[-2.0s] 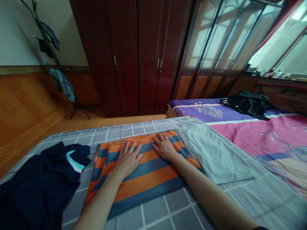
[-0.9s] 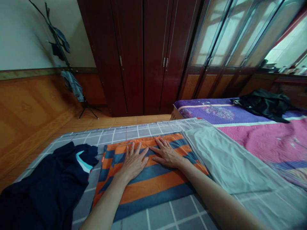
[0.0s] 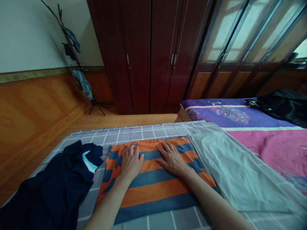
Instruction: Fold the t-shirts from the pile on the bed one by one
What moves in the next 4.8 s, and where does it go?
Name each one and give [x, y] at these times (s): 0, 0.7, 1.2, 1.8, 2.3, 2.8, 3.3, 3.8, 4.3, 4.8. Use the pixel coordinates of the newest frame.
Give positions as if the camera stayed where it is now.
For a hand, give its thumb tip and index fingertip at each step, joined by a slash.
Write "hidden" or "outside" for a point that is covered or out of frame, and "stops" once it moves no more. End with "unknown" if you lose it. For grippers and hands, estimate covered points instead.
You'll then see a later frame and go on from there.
orange and blue striped t-shirt: [153, 176] [153, 176] [153, 176] [153, 176] [156, 173] [146, 174] [128, 175] [126, 176] [127, 176] [127, 179]
left hand: [142, 154]/[139, 147] [138, 173]/[137, 158] [153, 207]/[155, 180] [118, 190]/[120, 173] [116, 190]/[119, 174] [108, 186]/[114, 178] [103, 182]/[108, 173] [105, 185]/[103, 170] [101, 190]/[103, 175] [106, 203]/[104, 174]
right hand: [158, 159]/[158, 147] [160, 177]/[161, 158] [167, 206]/[162, 178] unknown

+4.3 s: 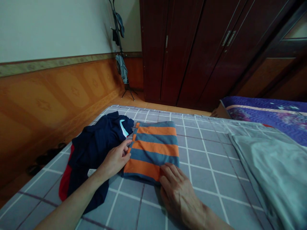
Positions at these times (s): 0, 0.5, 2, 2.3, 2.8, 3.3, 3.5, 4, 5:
orange and blue striped t-shirt: [153, 150] [154, 152] [169, 177] [169, 178] [168, 178] [168, 178] [167, 176] stops
left hand: [131, 152]/[133, 142] [134, 162]/[135, 141] [149, 149]/[148, 144] [149, 149]/[145, 146] [147, 143]/[146, 142] [143, 138]/[145, 139] [159, 149]/[161, 141] [169, 168]/[168, 145] outside
right hand: [166, 184]/[160, 186] [179, 183]/[169, 177] [175, 205]/[172, 188] [178, 204]/[172, 189] [175, 207]/[171, 188] [176, 209]/[171, 188] [174, 214]/[170, 187] [173, 222]/[169, 186] [200, 182]/[186, 175]

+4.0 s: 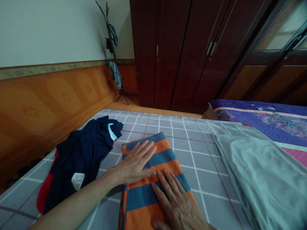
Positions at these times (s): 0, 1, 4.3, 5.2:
orange and blue striped t-shirt: [153, 180] [153, 180] [153, 180] [150, 174]
left hand: [153, 168]/[154, 146] outside/[193, 227] unknown
right hand: [155, 222]/[152, 185] [178, 178]/[167, 172] [130, 158]/[135, 140] [171, 159]/[171, 144]

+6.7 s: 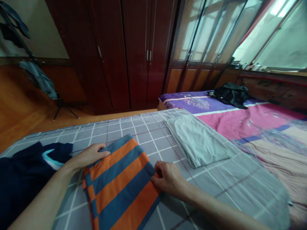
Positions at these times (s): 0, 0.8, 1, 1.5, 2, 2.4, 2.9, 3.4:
orange and blue striped t-shirt: [122, 184] [173, 163] [197, 154] [203, 142] [202, 142] [196, 139] stops
left hand: [113, 152]/[110, 154] [158, 133]/[154, 131] [179, 122]/[174, 120] [183, 119]/[181, 117] [185, 120]/[186, 117] [215, 152]/[203, 136] [207, 151]/[189, 131] [203, 149]/[188, 131]
right hand: [156, 176]/[156, 176] [209, 161]/[209, 160] [236, 153]/[233, 153] [229, 142]/[226, 144] [225, 144]/[224, 141] [194, 126]/[195, 119] [182, 124]/[186, 117] [180, 121]/[184, 115]

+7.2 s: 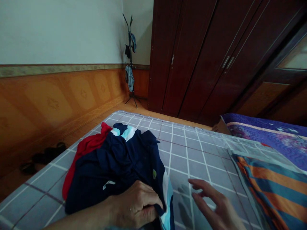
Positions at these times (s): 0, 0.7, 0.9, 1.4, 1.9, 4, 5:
navy t-shirt with light blue trim: [122, 171] [119, 176] [122, 176] [133, 180] [147, 180] [188, 158] [175, 188]
left hand: [156, 214]/[162, 220] [159, 206]/[151, 176] [155, 184]/[157, 182] [145, 176]/[147, 166] [148, 169]/[148, 154] [133, 136]/[135, 137] unknown
right hand: [195, 194]/[192, 182] [151, 191]/[153, 196] [168, 157]/[164, 158] [165, 167]/[163, 166] [193, 139]/[193, 147] [297, 208]/[266, 192] outside

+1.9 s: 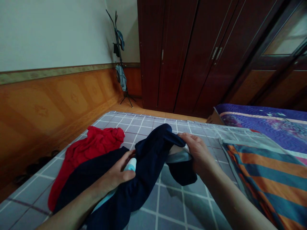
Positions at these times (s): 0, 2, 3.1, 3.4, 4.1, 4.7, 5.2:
navy t-shirt with light blue trim: [134, 179] [174, 152] [166, 183] [165, 179] [162, 160] [161, 157] [160, 157]
left hand: [135, 168]/[137, 153] [116, 136]/[121, 137] unknown
right hand: [177, 133]/[179, 140] [277, 190]/[249, 177] outside [216, 185]/[204, 179] [193, 128]/[191, 126] [194, 123]/[194, 123] [192, 124]/[196, 127]

